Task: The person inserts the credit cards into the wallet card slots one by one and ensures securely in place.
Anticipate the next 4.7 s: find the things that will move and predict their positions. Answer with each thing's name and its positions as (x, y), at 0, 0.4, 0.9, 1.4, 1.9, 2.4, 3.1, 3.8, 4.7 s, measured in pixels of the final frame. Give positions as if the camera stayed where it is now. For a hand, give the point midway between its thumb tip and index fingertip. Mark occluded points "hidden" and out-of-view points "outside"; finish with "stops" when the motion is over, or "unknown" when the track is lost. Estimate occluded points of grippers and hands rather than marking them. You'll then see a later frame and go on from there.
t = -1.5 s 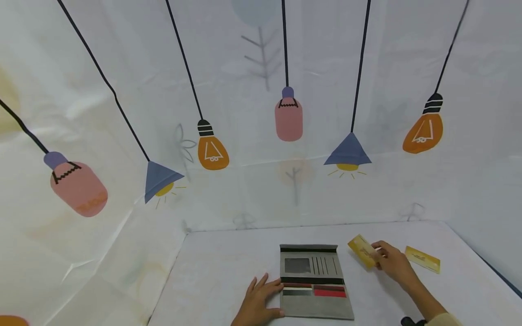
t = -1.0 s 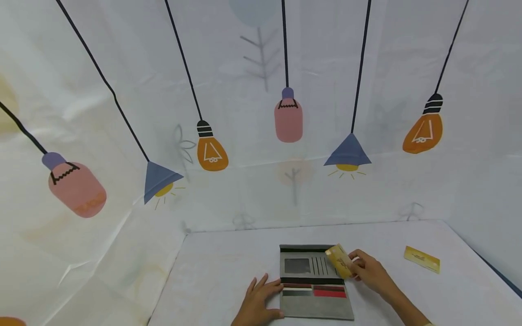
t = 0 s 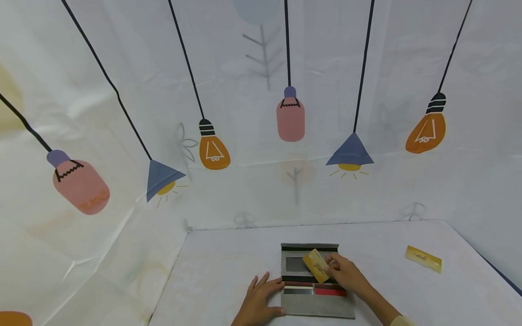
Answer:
gold credit card: (317, 266) (318, 268) (322, 272) (329, 276) (327, 278) (326, 279) stops
right hand: (328, 272) (327, 273) (330, 275) (336, 276) (335, 279) (333, 280) (336, 282) (333, 281) (334, 286)

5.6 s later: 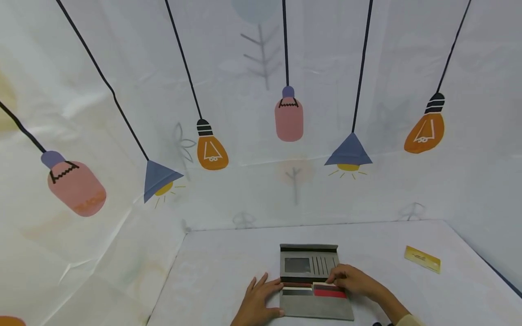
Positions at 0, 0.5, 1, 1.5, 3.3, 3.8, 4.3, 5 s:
gold credit card: (423, 259) (423, 259) (423, 259) (423, 259) hidden (403, 257) (365, 258) (347, 263)
right hand: (335, 289) (335, 289) (338, 286) (376, 270) unknown

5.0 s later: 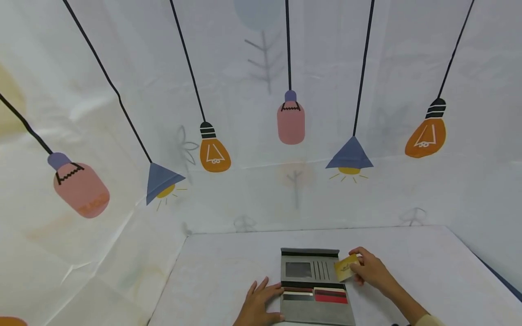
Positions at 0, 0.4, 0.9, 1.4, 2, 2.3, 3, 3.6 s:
gold credit card: (348, 267) (348, 265) (348, 258) (350, 263) (348, 265) (345, 265) (341, 263) (339, 263)
right hand: (353, 264) (353, 263) (354, 258) (361, 267) (360, 271) (357, 271) (350, 271) (347, 273)

